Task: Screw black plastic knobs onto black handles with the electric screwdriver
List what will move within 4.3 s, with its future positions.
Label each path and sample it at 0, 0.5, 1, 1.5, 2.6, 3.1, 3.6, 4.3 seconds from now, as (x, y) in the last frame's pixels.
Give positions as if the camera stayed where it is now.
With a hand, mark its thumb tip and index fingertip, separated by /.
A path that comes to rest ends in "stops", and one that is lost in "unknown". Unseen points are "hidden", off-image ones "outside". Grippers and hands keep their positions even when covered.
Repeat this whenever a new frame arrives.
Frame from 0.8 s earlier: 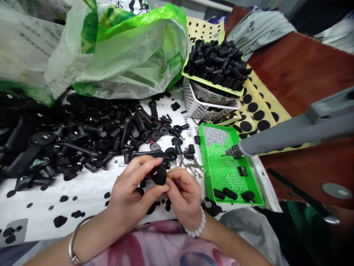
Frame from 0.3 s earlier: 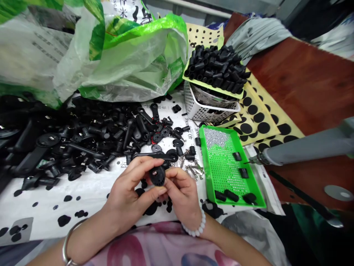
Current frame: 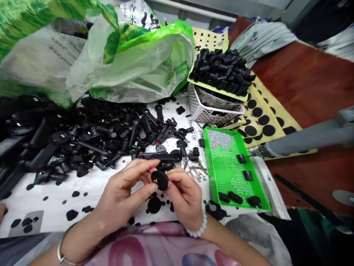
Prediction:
round black plastic disc cap: (160, 180) (155, 185) (152, 186) (157, 173) (157, 172) (158, 181) stops
left hand: (154, 184)/(160, 163) (152, 189)/(154, 176) (153, 188)/(156, 174) (149, 181)/(151, 166) (156, 171)/(162, 162) (159, 189)/(166, 171) (159, 192)/(163, 162) (157, 191)/(166, 168)
right hand: (168, 182)/(164, 183) (163, 186)/(160, 188) (160, 185)/(161, 188) (162, 177)/(162, 178) (161, 172)/(159, 172) (163, 180)/(159, 182) (165, 184)/(162, 184) (165, 181)/(165, 186)

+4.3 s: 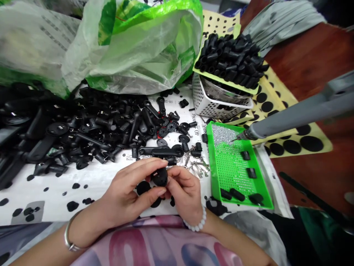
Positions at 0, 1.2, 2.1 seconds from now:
round black plastic disc cap: (160, 177) (116, 170) (118, 170)
small black cylindrical knob: hidden (178, 189) (185, 174)
left hand: (158, 186)/(167, 163) (110, 169)/(115, 159) (156, 173)/(156, 157)
right hand: (166, 176)/(166, 181) (178, 192)/(175, 185) (184, 181)/(182, 170)

